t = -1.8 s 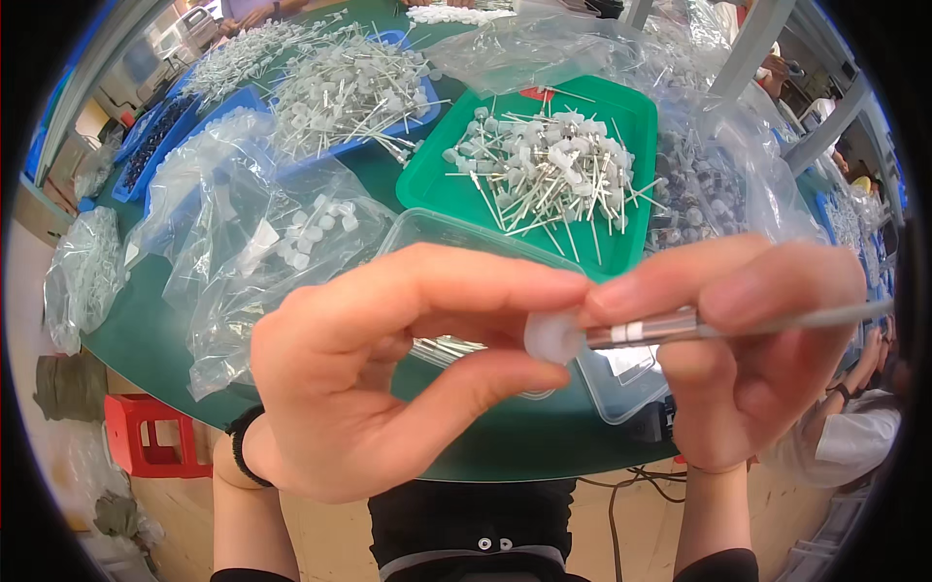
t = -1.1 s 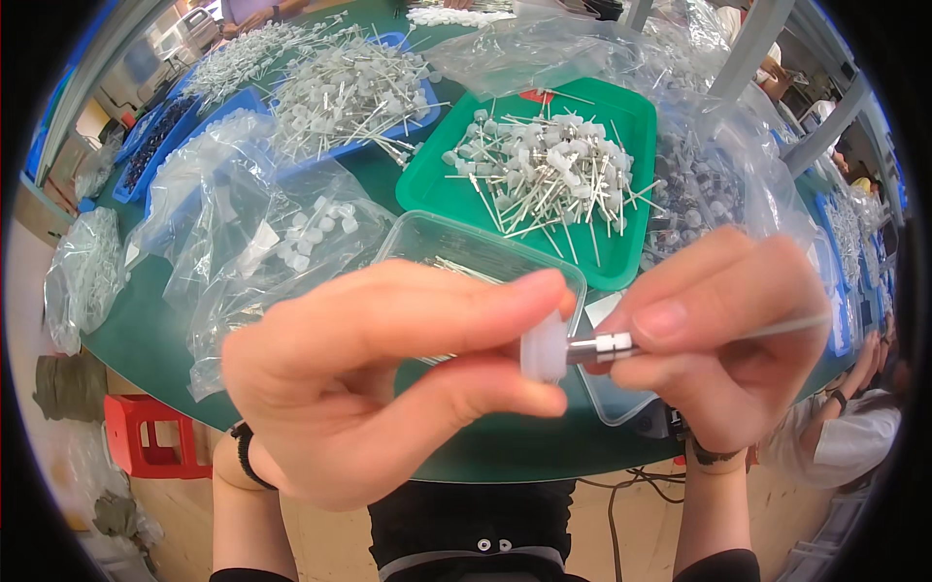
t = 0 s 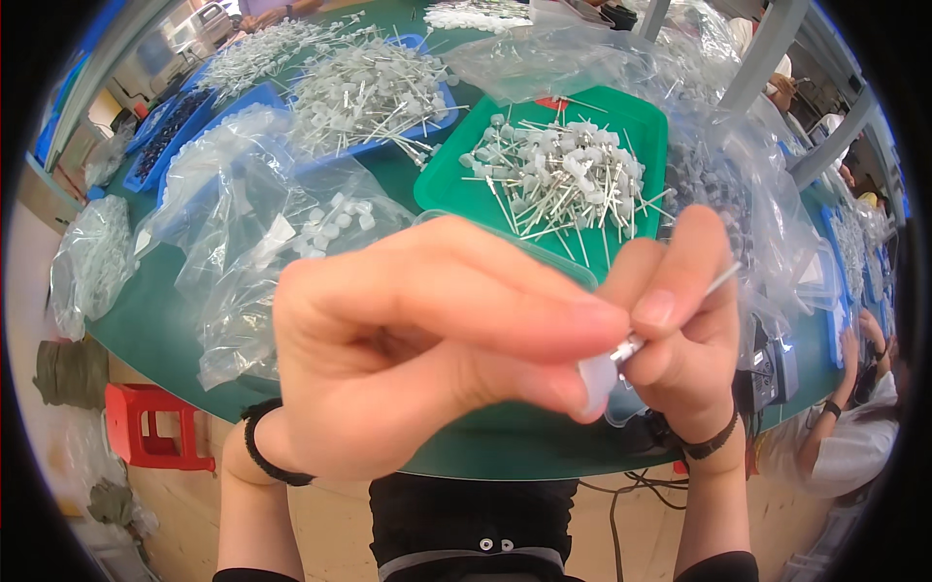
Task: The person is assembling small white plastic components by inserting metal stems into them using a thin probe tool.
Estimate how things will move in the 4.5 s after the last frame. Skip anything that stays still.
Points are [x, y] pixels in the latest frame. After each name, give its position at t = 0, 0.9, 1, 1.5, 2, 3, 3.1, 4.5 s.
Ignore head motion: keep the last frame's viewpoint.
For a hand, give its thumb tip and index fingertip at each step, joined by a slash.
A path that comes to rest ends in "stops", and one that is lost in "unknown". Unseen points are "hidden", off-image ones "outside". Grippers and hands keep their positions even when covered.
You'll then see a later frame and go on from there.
white plastic cap: hidden hidden hidden hidden [406, 217] [579, 334] [579, 335] [585, 340]
metal stem with white tube: hidden hidden hidden [502, 316] [556, 297] [743, 279] [747, 283] [758, 346]
left hand: [567, 436]/[568, 338] [318, 320]/[328, 295] [320, 302]/[332, 273] [359, 231]/[355, 214] [409, 212]/[416, 209] [588, 400]/[553, 297] [591, 400]/[555, 298] [598, 373]/[589, 306]
right hand: [646, 390]/[662, 292] [536, 304]/[531, 289] [515, 333]/[511, 323] [521, 323]/[520, 310] [584, 301]/[564, 254] [699, 311]/[716, 253] [701, 315]/[722, 257] [645, 343]/[696, 328]

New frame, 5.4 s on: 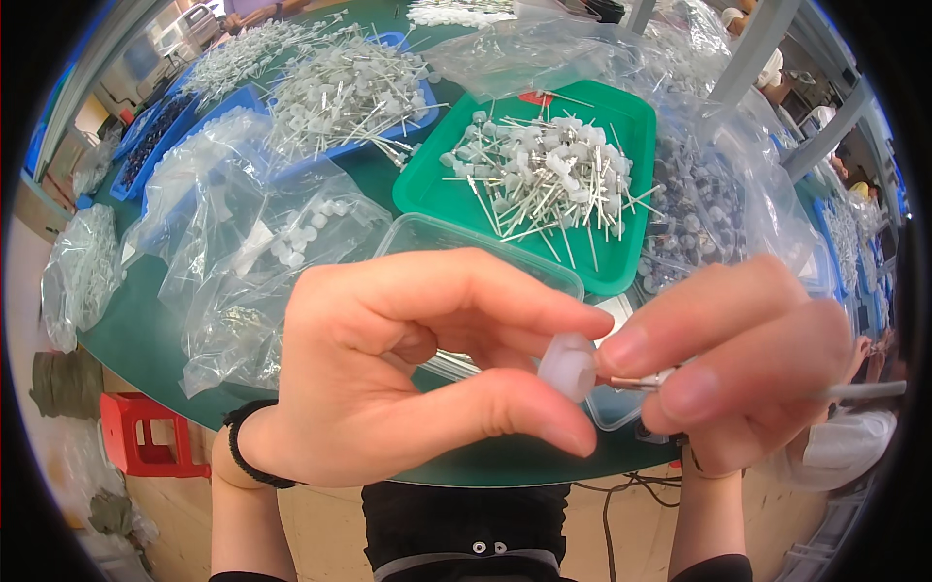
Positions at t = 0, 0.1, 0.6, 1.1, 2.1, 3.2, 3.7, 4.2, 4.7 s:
white plastic cap: [568, 367] [569, 369] [564, 370] [571, 367] [558, 382] [562, 385] [555, 392] [568, 399] [567, 400]
metal stem with white tube: [750, 387] [753, 388] [750, 390] [754, 392] [738, 409] [748, 410] [734, 408] [755, 394] [745, 402]
left hand: [602, 471]/[562, 324] [597, 480]/[563, 326] [591, 483]/[562, 328] [589, 482]/[566, 332] [609, 469]/[562, 336] [581, 436]/[559, 345] [561, 421]/[551, 349] [593, 489]/[560, 355] [576, 463]/[548, 340]
right hand: [647, 418]/[691, 390] [649, 429]/[692, 399] [630, 422]/[679, 394] [635, 435]/[674, 404] [650, 401]/[650, 404] [617, 381]/[632, 388] [619, 392]/[631, 399] [629, 395]/[659, 399] [624, 419]/[658, 423]

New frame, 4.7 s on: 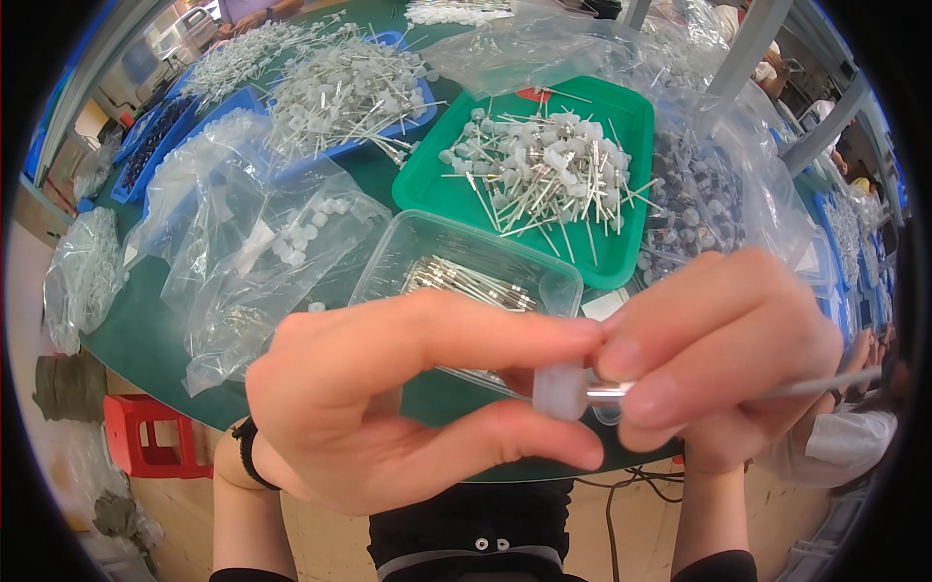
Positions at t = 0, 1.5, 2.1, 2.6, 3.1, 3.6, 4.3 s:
white plastic cap: [561, 390] [530, 405] [487, 318] [478, 313] [487, 299] [453, 284] [562, 330]
metal stem with white tube: [740, 390] [734, 374] [671, 288] [656, 264] [655, 265] [672, 250] [748, 317]
left hand: [571, 454]/[540, 330] [555, 430]/[540, 325] [535, 365]/[538, 351] [529, 356]/[522, 348] [542, 352]/[535, 328] [511, 318]/[502, 310] [574, 418]/[561, 263]
right hand: [617, 408]/[651, 411] [658, 426]/[695, 385] [631, 352]/[649, 289] [660, 283]/[646, 254] [635, 303]/[636, 257] [655, 261]/[658, 237] [674, 349]/[719, 292]

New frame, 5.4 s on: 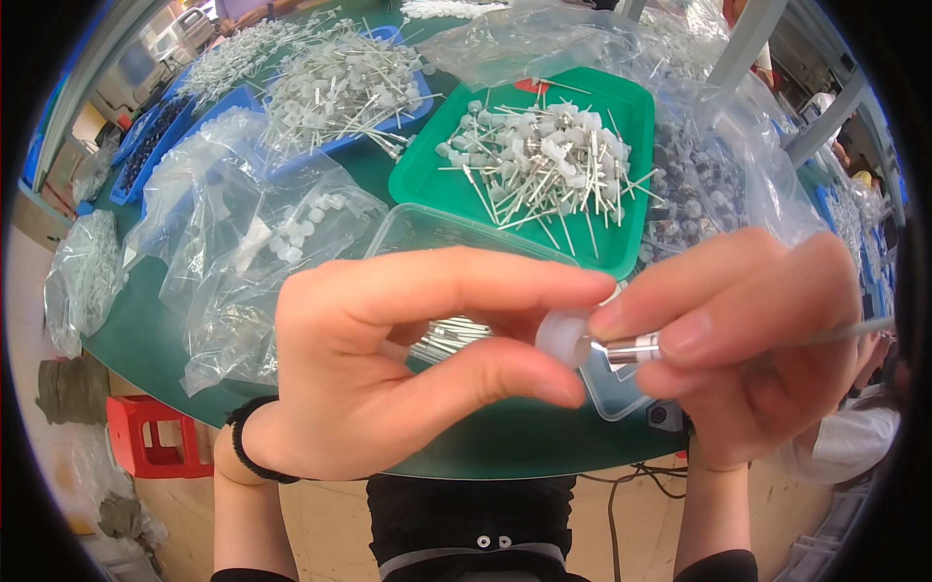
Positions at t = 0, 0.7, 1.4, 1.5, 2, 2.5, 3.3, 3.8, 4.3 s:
white plastic cap: [564, 338] [556, 343] [568, 356] [563, 359] [561, 360] [542, 389] [547, 433] [552, 123] hidden
metal stem with white tube: [750, 339] [741, 334] [744, 341] [742, 338] [731, 349] [705, 376] [688, 351] [626, 125] hidden
left hand: [564, 403]/[565, 288] [576, 412]/[559, 290] [574, 422]/[566, 303] [573, 423]/[563, 313] [565, 426]/[556, 312] [551, 445]/[532, 337] [525, 494]/[525, 382] [335, 271]/[352, 257] [287, 287]/[279, 267]
right hand: [636, 346]/[704, 302] [625, 349]/[698, 313] [640, 355]/[703, 326] [637, 361]/[693, 322] [620, 378]/[664, 352] [616, 406]/[685, 345] [652, 453]/[677, 324] [596, 142]/[595, 118] [544, 251]/[553, 207]

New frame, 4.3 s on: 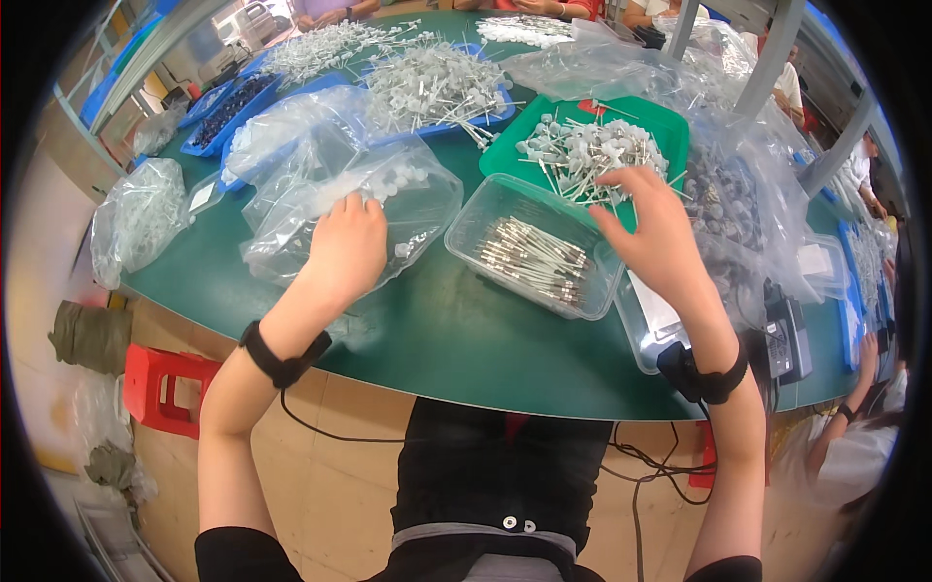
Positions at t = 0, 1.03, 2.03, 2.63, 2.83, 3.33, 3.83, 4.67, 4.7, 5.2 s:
white plastic cap: hidden hidden [645, 137] [646, 151] [658, 154] [661, 158] [657, 165] [657, 179] [657, 178] [648, 184]
metal stem with white tube: hidden hidden [807, 139] [733, 140] [737, 147] [754, 168] [750, 165] [757, 187] [757, 188] [747, 196]
left hand: [373, 234]/[368, 217] [399, 201]/[396, 184] [638, 120]/[645, 118] [675, 167]/[640, 120] [691, 179]/[642, 135] [693, 191]/[642, 141] [686, 196]/[640, 147] [690, 217]/[646, 165] [692, 215]/[647, 164] [684, 213]/[644, 171]
right hand: [603, 215]/[611, 183] [561, 248]/[562, 241] [789, 106]/[755, 100] [727, 153]/[723, 132] [713, 165]/[722, 142] [707, 173]/[727, 158] [692, 177]/[724, 162] [690, 213]/[723, 181] [691, 215]/[724, 183] [682, 221]/[718, 191]

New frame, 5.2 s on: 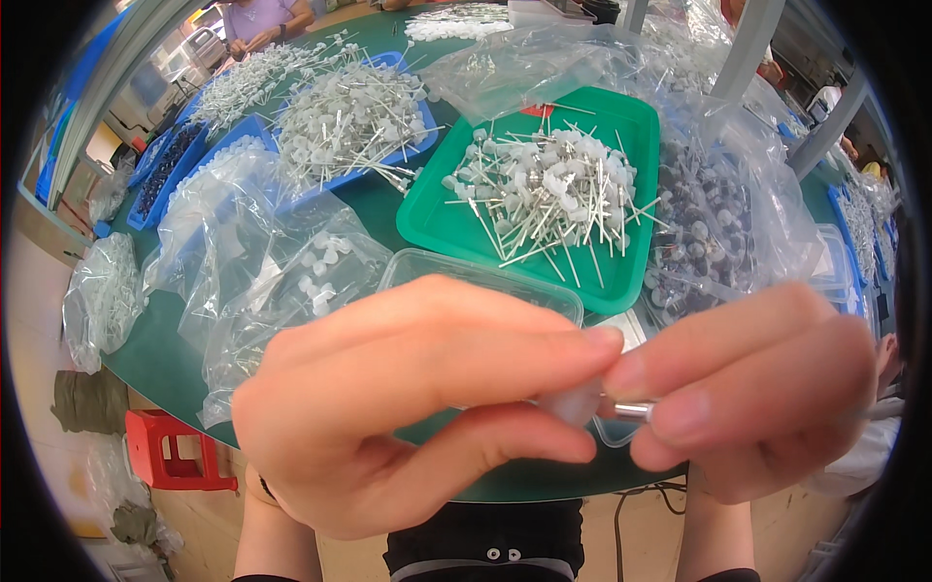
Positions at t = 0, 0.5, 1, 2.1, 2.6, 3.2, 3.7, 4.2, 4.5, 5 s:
white plastic cap: [571, 402] [583, 397] [593, 401] [585, 425] [590, 454] [589, 475] [575, 415] [606, 441] [586, 414] hidden
metal stem with white tube: [754, 407] [759, 400] [762, 409] [749, 442] [753, 460] [748, 468] [742, 396] [754, 415] [711, 383] [710, 405]
left hand: [617, 475]/[575, 357] [596, 453]/[565, 359] [588, 448]/[575, 359] [593, 484]/[572, 378] [619, 525]/[573, 412] [609, 545]/[541, 410] [604, 479]/[539, 374] [600, 467]/[563, 407] [568, 456]/[534, 393] [588, 512]/[553, 400]
right hand: [631, 433]/[705, 401] [649, 416]/[699, 396] [645, 429]/[701, 405] [641, 449]/[676, 441] [671, 469]/[727, 487] [664, 487]/[713, 465] [655, 447]/[736, 363] [569, 351]/[577, 375] [635, 473]/[710, 357] [658, 454]/[729, 352]

